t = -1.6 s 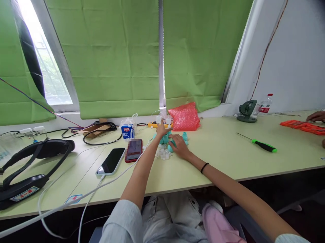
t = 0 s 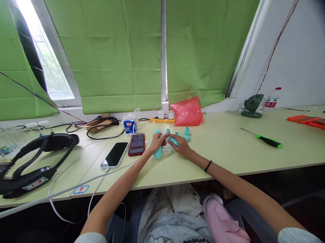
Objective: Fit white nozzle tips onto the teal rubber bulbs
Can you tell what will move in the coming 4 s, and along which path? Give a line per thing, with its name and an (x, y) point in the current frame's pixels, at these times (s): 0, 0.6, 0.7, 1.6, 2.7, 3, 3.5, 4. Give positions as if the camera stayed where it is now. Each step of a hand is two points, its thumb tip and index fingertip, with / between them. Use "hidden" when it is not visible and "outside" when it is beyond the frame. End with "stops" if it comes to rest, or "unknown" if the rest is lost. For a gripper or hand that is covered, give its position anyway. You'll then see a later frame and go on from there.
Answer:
right hand: (169, 142)/(167, 136) (170, 141)/(169, 135) (169, 142)/(168, 137) (170, 138)/(170, 134) (173, 135)/(169, 137) (170, 138)/(169, 138) (167, 143)/(168, 141) (165, 143)/(166, 143)

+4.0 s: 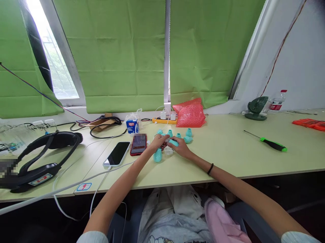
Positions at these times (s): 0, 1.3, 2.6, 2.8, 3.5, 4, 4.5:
teal rubber bulb: (158, 155) (163, 138) (165, 143) (166, 142) (174, 137) stops
left hand: (169, 137)/(170, 140) (166, 138)/(164, 137) (155, 124)/(160, 128) (156, 124)/(162, 129) (165, 134)/(165, 133) (169, 133)/(169, 136) (166, 132)/(168, 133)
right hand: (168, 143)/(168, 143) (165, 131)/(166, 130) (162, 145)/(160, 141) (164, 145)/(162, 140) (170, 137)/(171, 134) (171, 137)/(173, 136) (170, 138)/(173, 137)

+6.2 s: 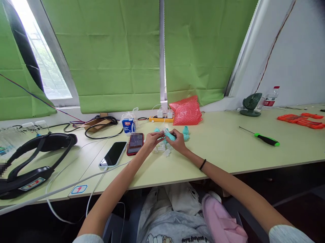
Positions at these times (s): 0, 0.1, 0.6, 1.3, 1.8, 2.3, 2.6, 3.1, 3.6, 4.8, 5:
teal rubber bulb: (171, 136) (171, 136) (170, 137) (170, 135) (171, 134) (171, 137) (171, 136) (173, 133) (167, 142) (167, 142) (170, 135)
left hand: (161, 130)/(163, 131) (160, 130)/(163, 130) (160, 131)/(162, 131) (160, 130)/(163, 131) (164, 132)/(164, 132) (164, 135)/(164, 135) (163, 135)/(164, 136) (163, 137)/(162, 137) (163, 132)/(162, 138) unknown
right hand: (167, 137)/(170, 136) (167, 137)/(170, 137) (167, 138)/(170, 137) (166, 137)/(170, 136) (168, 135)/(171, 136) (167, 137)/(170, 137) (167, 136)/(170, 136) (170, 132)/(172, 130) (163, 143)/(164, 140) (160, 146)/(166, 147) (163, 137)/(168, 139)

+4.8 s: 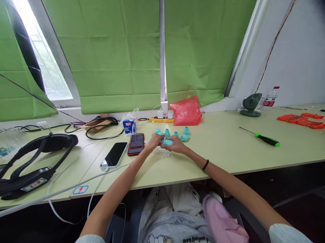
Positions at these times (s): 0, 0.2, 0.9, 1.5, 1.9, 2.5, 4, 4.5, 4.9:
teal rubber bulb: (168, 142) (171, 135) (182, 142) stops
right hand: (161, 146)/(166, 147) (164, 137)/(168, 139) (178, 139)/(179, 138) (179, 138)/(180, 135) (170, 174)/(162, 161) (157, 159)/(153, 152) (169, 134)/(174, 145) (167, 137)/(170, 139) (167, 142)/(167, 135)

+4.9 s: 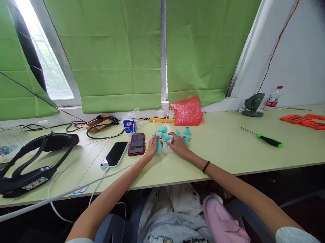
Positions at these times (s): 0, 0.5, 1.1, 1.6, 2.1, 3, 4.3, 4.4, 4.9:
teal rubber bulb: (159, 146) (159, 148) (159, 148) (159, 149) (160, 146) (153, 141) (165, 143) (161, 145) (152, 128)
white nozzle tip: (171, 140) (164, 141) (163, 140) (163, 140) (164, 138) hidden hidden hidden hidden
left hand: (161, 135)/(163, 138) (163, 138)/(165, 140) (162, 137)/(163, 138) (162, 138)/(163, 138) (163, 136)/(164, 138) (155, 131)/(156, 130) (169, 146)/(169, 146) (166, 147)/(166, 146) (156, 128)/(155, 126)
right hand: (168, 142)/(167, 135) (164, 141)/(164, 140) (165, 142)/(163, 142) (165, 144)/(163, 144) (167, 139)/(165, 141) (166, 140)/(166, 142) (162, 135)/(168, 139) (162, 132)/(170, 136) (160, 136)/(163, 137)

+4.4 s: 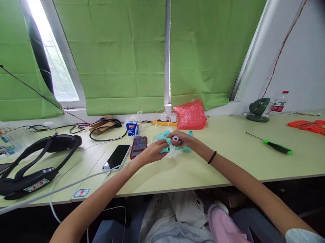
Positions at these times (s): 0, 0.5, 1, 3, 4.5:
teal rubber bulb: (165, 149) (156, 131) (162, 131) (166, 137) (166, 137)
left hand: (170, 152)/(170, 150) (160, 132)/(159, 130) (165, 135)/(160, 130) (166, 162)/(170, 151) (158, 152)/(163, 145)
right hand: (167, 136)/(174, 140) (164, 140)/(167, 140) (163, 130)/(163, 130) (172, 159)/(166, 157) (169, 150)/(165, 147)

